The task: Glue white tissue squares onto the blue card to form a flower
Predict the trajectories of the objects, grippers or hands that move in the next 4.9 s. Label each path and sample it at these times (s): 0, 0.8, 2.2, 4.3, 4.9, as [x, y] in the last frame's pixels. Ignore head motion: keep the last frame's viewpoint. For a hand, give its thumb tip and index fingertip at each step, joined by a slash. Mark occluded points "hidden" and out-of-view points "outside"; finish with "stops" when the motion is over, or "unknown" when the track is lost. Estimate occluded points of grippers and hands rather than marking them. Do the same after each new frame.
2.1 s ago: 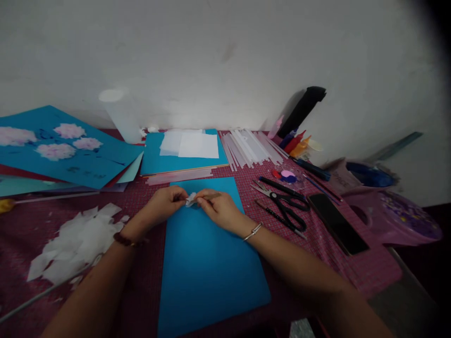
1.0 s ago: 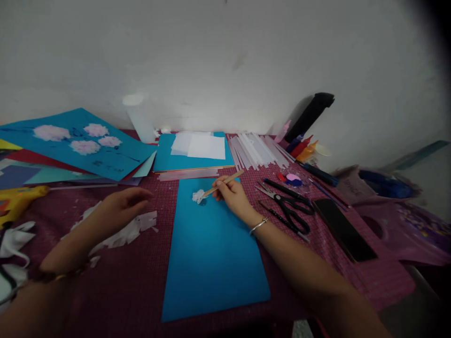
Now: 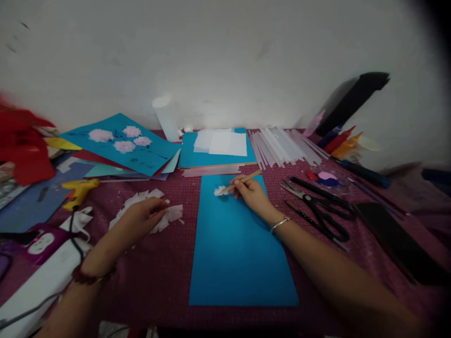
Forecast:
wooden stick: [243, 180] [249, 179] [252, 180] stops
white tissue square: [175, 213] hidden [236, 195] hidden hidden
right hand: [233, 180]/[230, 184] [244, 175]/[241, 180] [243, 181]/[241, 187] [244, 179]/[241, 182] [246, 177]/[244, 181]

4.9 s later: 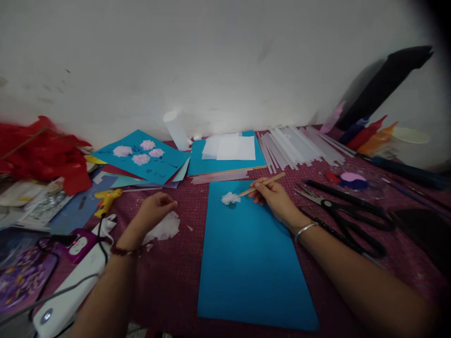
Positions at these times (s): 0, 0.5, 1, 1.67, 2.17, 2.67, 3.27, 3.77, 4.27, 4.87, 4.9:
wooden stick: [262, 185] [262, 184] [262, 184] [258, 188] [255, 190] [253, 197] [245, 204] [250, 197] [242, 200] [236, 205] [235, 205]
white tissue square: hidden [169, 202] [168, 202] [197, 203] [185, 196] [197, 194] [210, 191] [223, 198] [227, 202] stops
white tissue square: hidden hidden hidden [198, 207] [185, 199] [186, 206] stops
left hand: [175, 202]/[171, 206] [167, 198]/[165, 195] [173, 200]/[166, 201] [196, 204]/[198, 196] [184, 200]/[180, 201] unknown
right hand: [254, 183]/[252, 187] [254, 182]/[252, 187] [254, 182]/[252, 186] [249, 188]/[247, 191] [248, 189]/[245, 192] [244, 196]/[240, 199] [239, 205]/[230, 202] [242, 198]/[236, 199] [238, 198]/[231, 199] [231, 206]/[229, 206] [231, 206]/[229, 207]

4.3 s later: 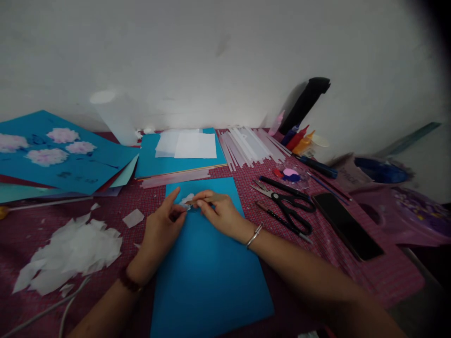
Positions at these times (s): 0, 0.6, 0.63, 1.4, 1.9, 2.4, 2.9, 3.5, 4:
wooden stick: [203, 204] [196, 210] [196, 210] [209, 195] [210, 193] [214, 188] [218, 188] [221, 186] [212, 199]
white tissue square: [133, 218] [133, 218] [133, 218] [133, 218] [133, 219] [170, 207] [183, 210] [195, 204] hidden
left hand: [184, 212]/[178, 189] [183, 210]/[179, 188] [183, 211]/[179, 189] [179, 206]/[181, 207] [134, 218]/[131, 219] [171, 210]/[169, 211] [182, 207]/[177, 209] [192, 204]/[187, 206] [180, 190]/[175, 188]
right hand: [198, 202]/[191, 204] [191, 212]/[189, 212] [191, 212]/[189, 213] [202, 197]/[199, 200] [202, 194]/[198, 198] [204, 189]/[200, 192] [210, 190]/[208, 192] [214, 185]/[211, 188] [206, 198]/[201, 206]

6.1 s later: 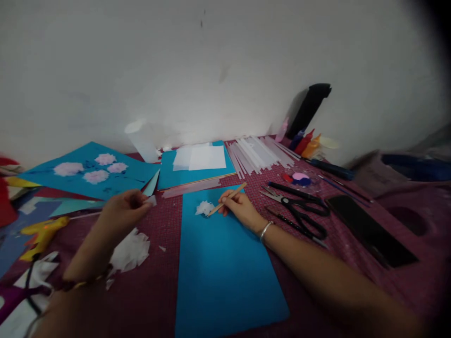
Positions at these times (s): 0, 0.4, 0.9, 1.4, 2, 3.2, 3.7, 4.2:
wooden stick: [228, 199] [227, 198] [224, 197] [227, 201] [224, 202] [219, 211] [233, 195] [229, 196]
white tissue square: hidden [185, 201] [202, 215] [201, 213] [202, 220] hidden hidden hidden
right hand: [220, 198]/[220, 201] [219, 199]/[218, 201] [219, 197]/[216, 199] [218, 202]/[217, 204] [217, 202]/[216, 205] [212, 213]/[207, 214] [225, 193]/[224, 196] [220, 197]/[221, 200]

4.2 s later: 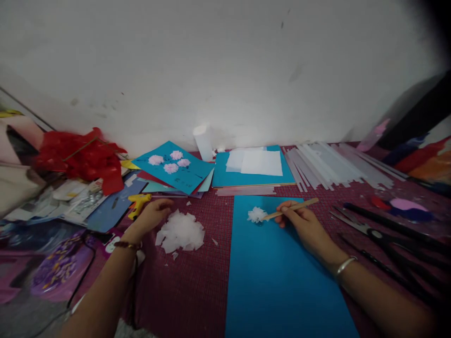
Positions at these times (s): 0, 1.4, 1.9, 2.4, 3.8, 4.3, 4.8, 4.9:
white tissue square: hidden [176, 202] hidden hidden [245, 211] [267, 224] [262, 217] [262, 218]

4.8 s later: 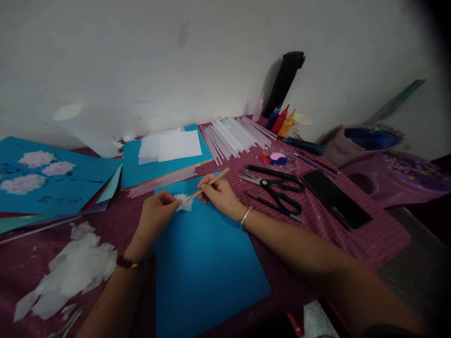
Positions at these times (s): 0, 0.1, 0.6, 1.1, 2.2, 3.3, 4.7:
wooden stick: [207, 185] [205, 188] [205, 189] [211, 185] [210, 186] [202, 189] [201, 200]
white tissue square: hidden hidden hidden hidden [67, 237] [158, 211] [177, 212]
left hand: [182, 200]/[174, 206] [182, 200]/[174, 206] [168, 193]/[168, 196] [167, 196]/[167, 198] [60, 235]/[56, 240] [162, 210]/[159, 209] [173, 201]/[170, 201]
right hand: [200, 185]/[200, 187] [198, 189]/[197, 191] [194, 194]/[192, 198] [201, 186]/[200, 189] [197, 187]/[200, 190] [194, 191]/[194, 192] [192, 204]/[189, 209]

